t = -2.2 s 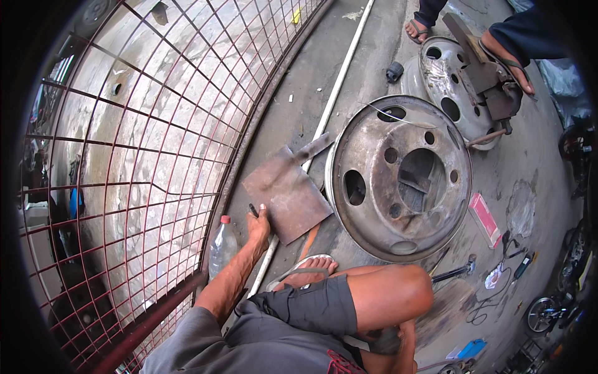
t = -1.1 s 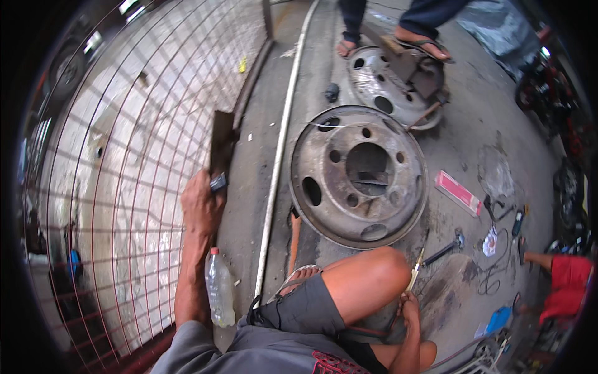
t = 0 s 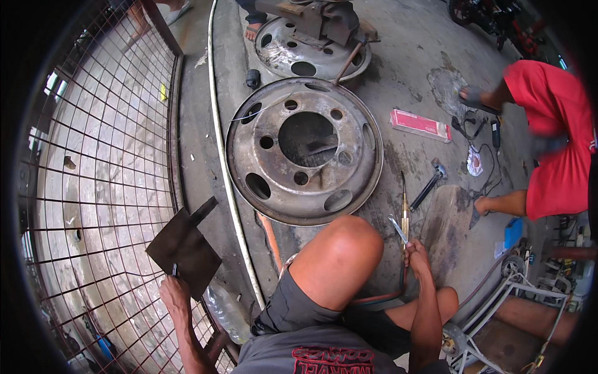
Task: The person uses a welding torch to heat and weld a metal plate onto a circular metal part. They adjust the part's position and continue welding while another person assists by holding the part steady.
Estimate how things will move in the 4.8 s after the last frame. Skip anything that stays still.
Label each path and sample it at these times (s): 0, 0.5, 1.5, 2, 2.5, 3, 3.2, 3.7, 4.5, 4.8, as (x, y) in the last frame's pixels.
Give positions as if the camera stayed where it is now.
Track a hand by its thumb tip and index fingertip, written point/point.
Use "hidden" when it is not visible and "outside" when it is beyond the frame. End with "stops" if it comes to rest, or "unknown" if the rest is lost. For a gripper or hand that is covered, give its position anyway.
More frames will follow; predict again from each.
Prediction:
dark blue lighter: (175, 270) hidden hidden hidden hidden hidden hidden hidden (338, 221) (489, 255)
small silver wrench: (399, 232) (420, 211) (430, 267) (458, 268) (449, 267) (455, 276) stops
brass welding torch with hoses: (406, 223) (406, 223) (406, 223) (406, 223) (406, 223) (406, 223) (400, 219) (401, 221) (463, 280) (477, 280)
left hand: (175, 273)/(175, 284) (308, 269)/(304, 264) (325, 282)/(322, 277) (325, 286)/(322, 280) (313, 282)/(308, 276) (296, 293)/(290, 288) (292, 298)/(285, 293) (294, 298)/(288, 295) (351, 242)/(348, 236) (471, 265)/(471, 249)
right hand: (408, 242)/(405, 247) (431, 233)/(428, 235) (447, 278)/(445, 283) (472, 282)/(468, 290) (438, 282)/(441, 282) (400, 243)/(407, 231) (391, 244)/(405, 224) (397, 246)/(405, 231) (446, 310)/(439, 294) (444, 306)/(443, 303)

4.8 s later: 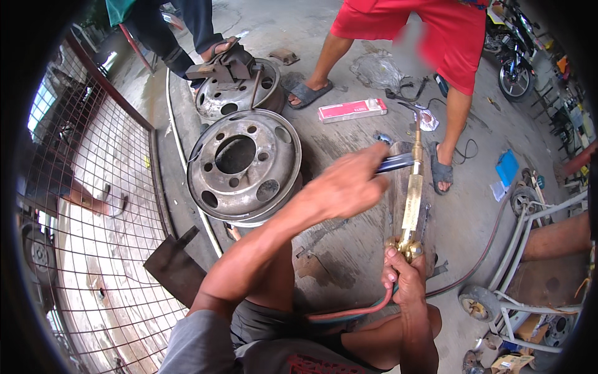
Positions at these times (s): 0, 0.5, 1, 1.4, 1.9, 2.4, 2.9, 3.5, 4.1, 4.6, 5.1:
dark blue lighter: (395, 164) (376, 170) (363, 158) (370, 162) (377, 171) (375, 170) (376, 164) (375, 165) (382, 167) stops
brass welding torch with hoses: (412, 201) (405, 199) (380, 203) (379, 212) (381, 214) (376, 214) (378, 212) (376, 214) (378, 220) (395, 228) (386, 228)
left hand: (373, 182)/(371, 169) (365, 178)/(359, 174) (350, 167)/(346, 162) (358, 170)/(352, 161) (364, 179)/(359, 169) (363, 181)/(357, 168) (369, 183)/(358, 163) (364, 178)/(356, 165) (369, 184)/(364, 163) stops
right hand: (389, 247)/(390, 245) (388, 235)/(388, 238) (369, 245)/(369, 247) (369, 253)/(370, 253) (372, 252)/(371, 254) (368, 250)/(367, 254) (370, 250)/(369, 252) (369, 251)/(368, 253) (375, 255)/(375, 255) (395, 263)/(388, 262) (383, 259)/(381, 263)

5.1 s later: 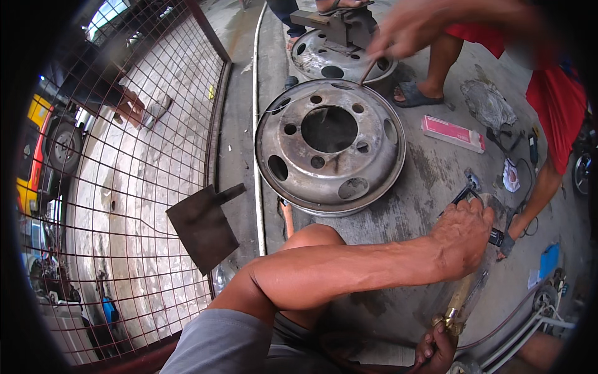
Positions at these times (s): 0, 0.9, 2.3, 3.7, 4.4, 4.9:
dark blue lighter: (495, 237) (493, 239) (469, 296) (467, 340) (467, 344) (457, 362)
brass welding torch with hoses: (460, 294) (460, 291) (469, 304) (468, 289) (469, 285) (476, 305)
left hand: (469, 247)/(476, 220) (472, 249)/(475, 223) (450, 291)/(450, 281) (444, 335)/(443, 323) (442, 340)/(444, 327) (436, 365)/(438, 348)
right hand: (440, 321)/(435, 322) (435, 330)/(434, 323) (443, 338)/(440, 336) (434, 342)/(432, 342) (430, 346)/(431, 344) (440, 347)/(442, 343)

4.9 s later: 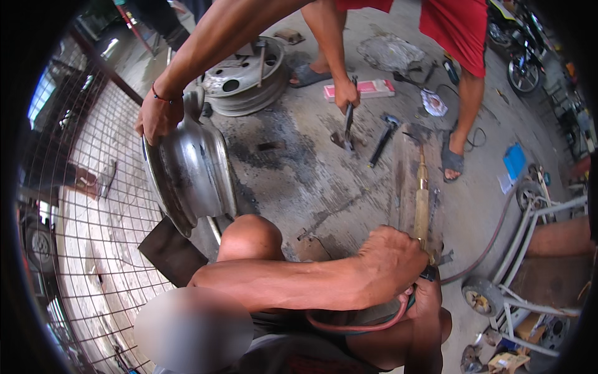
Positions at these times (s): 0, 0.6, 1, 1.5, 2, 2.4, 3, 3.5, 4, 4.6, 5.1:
dark blue lighter: (428, 272) (436, 273) (406, 177) (290, 150) (253, 189) (260, 221) (220, 241) (216, 201) (247, 147) (257, 131) (272, 171)
brass welding torch with hoses: (421, 213) (437, 218) (418, 232) (379, 243) (373, 244) (363, 246) (384, 246) (367, 249) (369, 243) (350, 243) (340, 229)
left hand: (405, 284)/(396, 266) (419, 283)/(405, 265) (392, 189)/(380, 172) (280, 163)/(275, 150) (250, 206)/(242, 199) (259, 232)/(249, 221) (228, 241)/(220, 235) (223, 203)/(218, 195) (254, 154)/(248, 160) (272, 127)/(247, 141) (267, 189)/(260, 208)
right hand: (406, 268)/(408, 264) (420, 267)/(419, 266) (405, 281)/(398, 281) (378, 307)/(377, 303) (376, 315)/(376, 299) (372, 312)/(373, 310) (383, 311)/(383, 299) (371, 315)/(370, 306) (368, 315)/(366, 297) (366, 314)/(369, 300) (356, 301)/(359, 284)

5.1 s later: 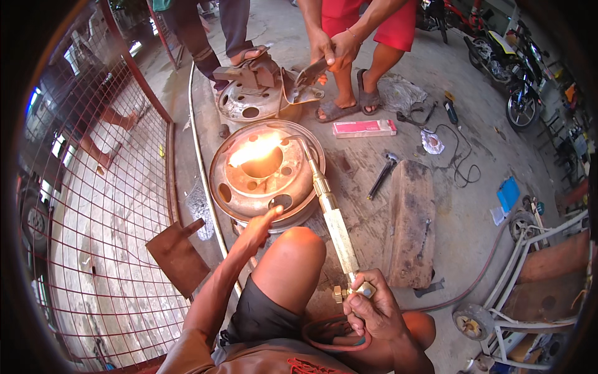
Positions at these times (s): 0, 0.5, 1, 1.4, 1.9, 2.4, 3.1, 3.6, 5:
dark blue lighter: (288, 189) (311, 248) (350, 174) (340, 169) (332, 154) (329, 167) (297, 175) (251, 157) (305, 238)
brass welding torch with hoses: (340, 238) (347, 201) (345, 214) (340, 205) (337, 189) (329, 198) (329, 192) (319, 203) (343, 196)
left hand: (278, 207)/(270, 225) (330, 218)/(312, 213) (339, 183)/(327, 174) (332, 174)/(328, 166) (327, 158)/(322, 150) (323, 177)/(317, 166) (297, 174)/(290, 167) (251, 165)/(251, 166) (315, 218)/(294, 235)
right hand: (350, 299)/(354, 286) (378, 261)/(377, 254) (364, 244)/(364, 245) (357, 233)/(357, 229) (353, 214)/(354, 210) (339, 219)/(343, 220) (343, 228)/(349, 225) (336, 248)/(343, 241) (353, 253)/(371, 232)

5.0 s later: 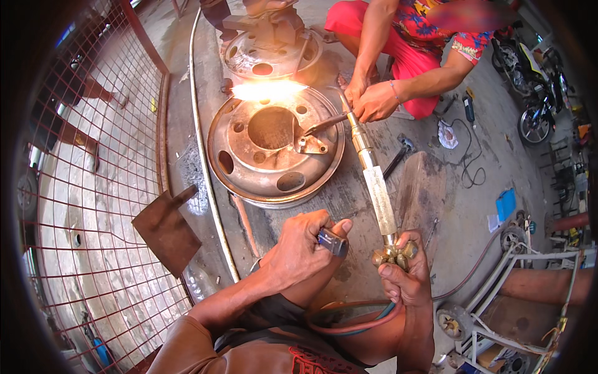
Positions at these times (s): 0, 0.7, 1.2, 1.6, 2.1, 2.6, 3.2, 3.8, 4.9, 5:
dark blue lighter: (332, 242) (327, 225) (328, 233) (319, 229) (320, 234) (324, 236) (331, 246) stops
brass welding torch with hoses: (378, 198) (380, 204) (377, 205) (379, 205) (383, 205) (384, 205) (381, 207) (381, 207) stops
left hand: (347, 221)/(318, 237) (346, 212)/(316, 229) (345, 217)/(314, 233) (336, 216)/(312, 232) (338, 217)/(315, 231) (340, 221)/(321, 233) (344, 229)/(330, 237) stops
right hand: (382, 266)/(401, 243) (406, 250)/(400, 248) (402, 248)/(399, 246) (406, 246)/(400, 246) (410, 246)/(404, 246) (410, 247)/(405, 247) (408, 249)/(402, 249) (407, 252)/(401, 252) stops

